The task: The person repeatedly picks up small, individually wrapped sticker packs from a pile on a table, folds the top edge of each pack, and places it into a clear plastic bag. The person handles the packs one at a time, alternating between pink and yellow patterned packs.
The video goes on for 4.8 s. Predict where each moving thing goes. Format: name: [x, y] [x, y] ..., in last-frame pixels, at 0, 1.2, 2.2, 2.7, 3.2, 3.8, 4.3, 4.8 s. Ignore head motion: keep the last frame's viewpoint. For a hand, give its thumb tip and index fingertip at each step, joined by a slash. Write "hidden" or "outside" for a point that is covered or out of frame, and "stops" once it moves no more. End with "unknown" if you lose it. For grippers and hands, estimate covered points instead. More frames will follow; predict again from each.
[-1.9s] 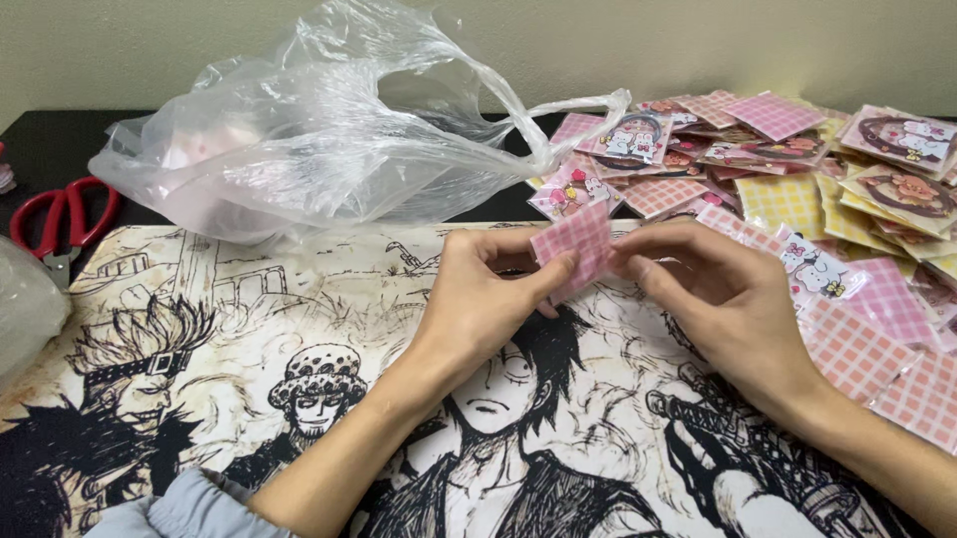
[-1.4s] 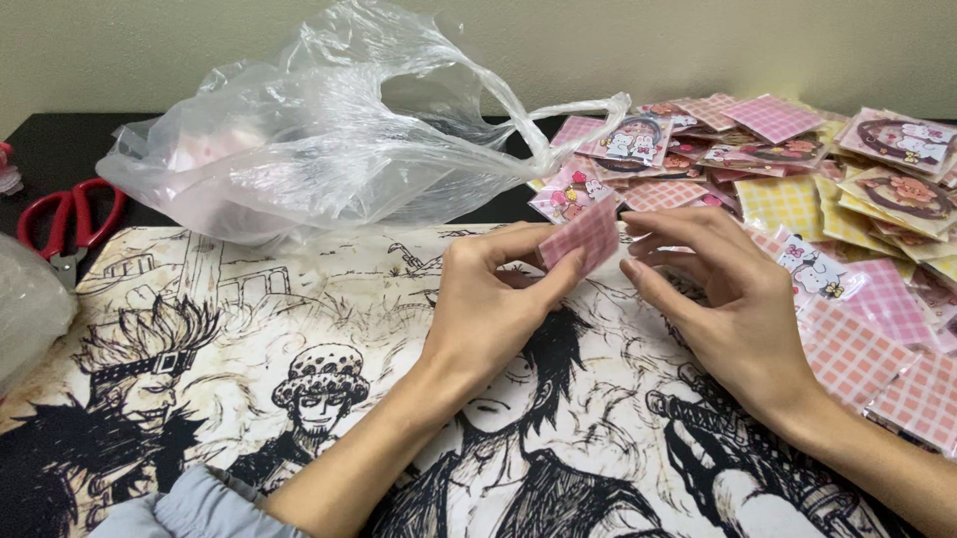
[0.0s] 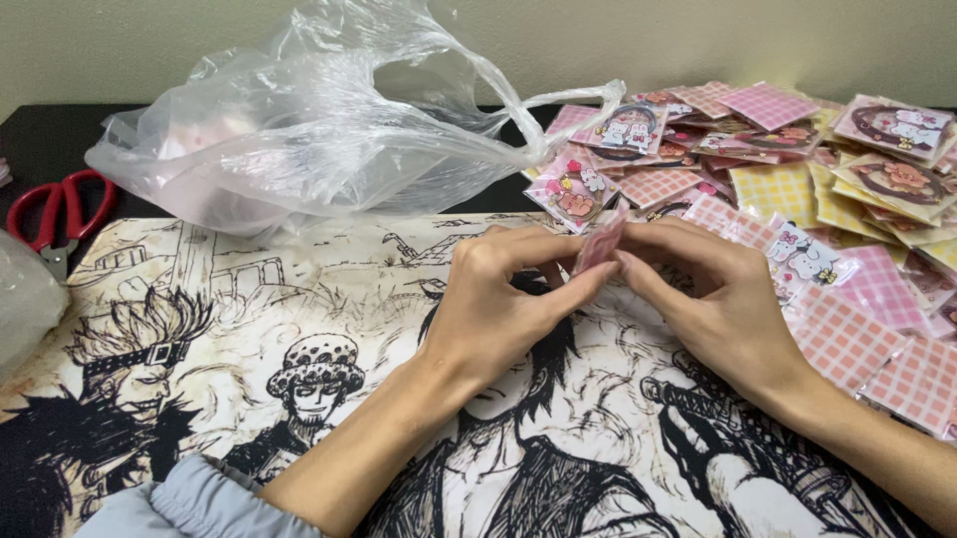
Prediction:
pink gingham sticker pack: [600, 244] [581, 223] [551, 220] stops
left hand: [604, 277]/[603, 246] [568, 242]/[573, 224] [551, 236]/[551, 216] stops
right hand: [628, 269]/[615, 231] [632, 279]/[615, 282] outside/[483, 492] outside/[509, 537] unknown

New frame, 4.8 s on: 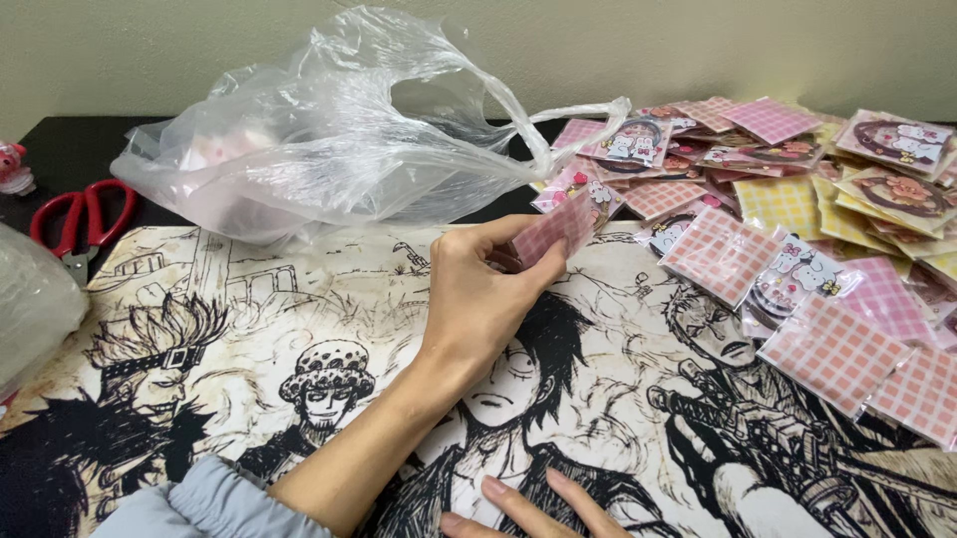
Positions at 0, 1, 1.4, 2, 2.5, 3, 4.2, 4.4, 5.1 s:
pink gingham sticker pack: [555, 232] [553, 231] [553, 233] [555, 232] [559, 232] [557, 231] [558, 233] [559, 232] [602, 257]
left hand: [560, 249]/[556, 226] [558, 250]/[559, 229] [558, 248]/[558, 231] [557, 248]/[558, 233] [561, 249]/[561, 233] [558, 248]/[564, 230] [560, 251]/[562, 235] [561, 249]/[562, 232] [606, 278]/[613, 249]

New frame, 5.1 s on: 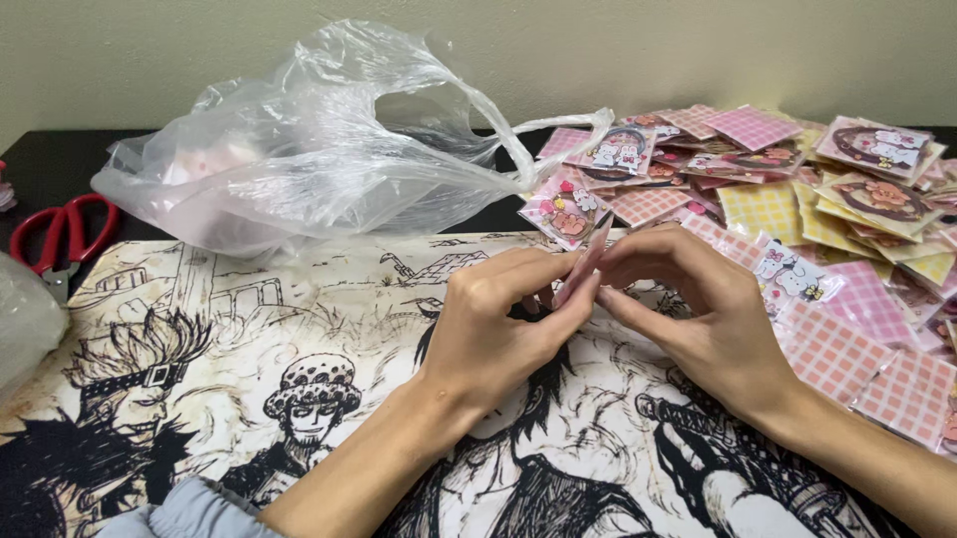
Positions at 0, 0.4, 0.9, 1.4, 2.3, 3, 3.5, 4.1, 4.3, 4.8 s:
pink gingham sticker pack: [585, 265] [589, 279] [593, 271] [580, 253] [566, 250] [594, 263] [602, 274] [598, 274] [601, 280] [617, 211]
thin cream adhesive backing strip: hidden hidden hidden hidden [644, 250] [661, 231] [665, 253] [669, 259] [672, 270] [705, 182]
left hand: [588, 286]/[595, 257] [612, 319]/[610, 293] [577, 293]/[592, 253] [557, 265]/[558, 233] [545, 262]/[531, 210] [568, 276]/[565, 238] [578, 289]/[574, 251] [571, 287]/[572, 273] [567, 278]/[566, 271] [466, 215]/[515, 262]
right hand: [612, 301]/[609, 254] [608, 301]/[611, 250] [629, 278]/[616, 243] [657, 248]/[652, 219] [693, 225]/[671, 246] [652, 250]/[619, 244] [646, 260]/[621, 263] [637, 266]/[618, 259] [639, 272]/[623, 275] [668, 199]/[672, 168]

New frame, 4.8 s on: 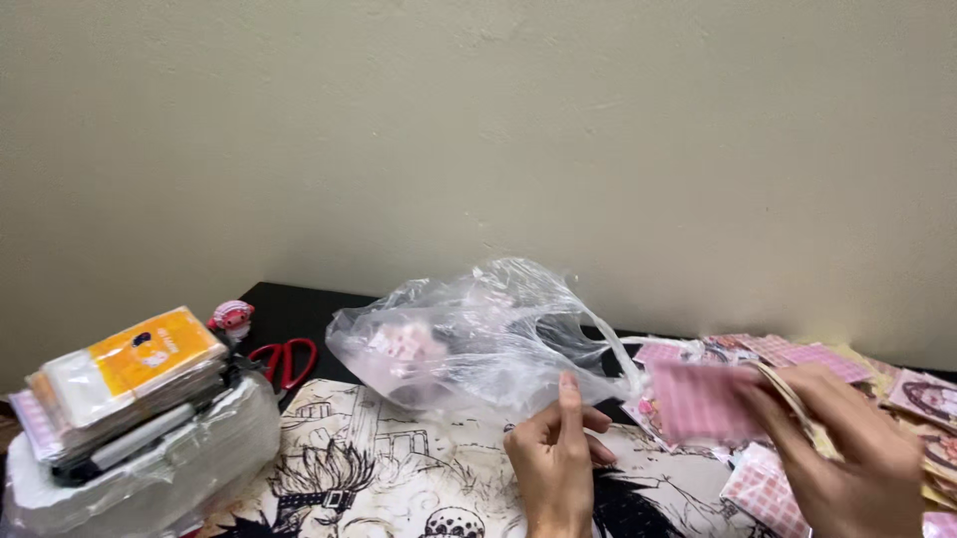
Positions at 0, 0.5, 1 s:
pink gingham sticker pack: [703, 400] [676, 306] hidden
clear plastic bag: [467, 341] [467, 341] [496, 366]
thin cream adhesive backing strip: [783, 392] [732, 279] hidden
left hand: [568, 380]/[604, 426] [564, 382]/[590, 407] [598, 382]/[637, 402]
right hand: [750, 399]/[753, 373] [701, 293]/[706, 281] [614, 385]/[601, 370]

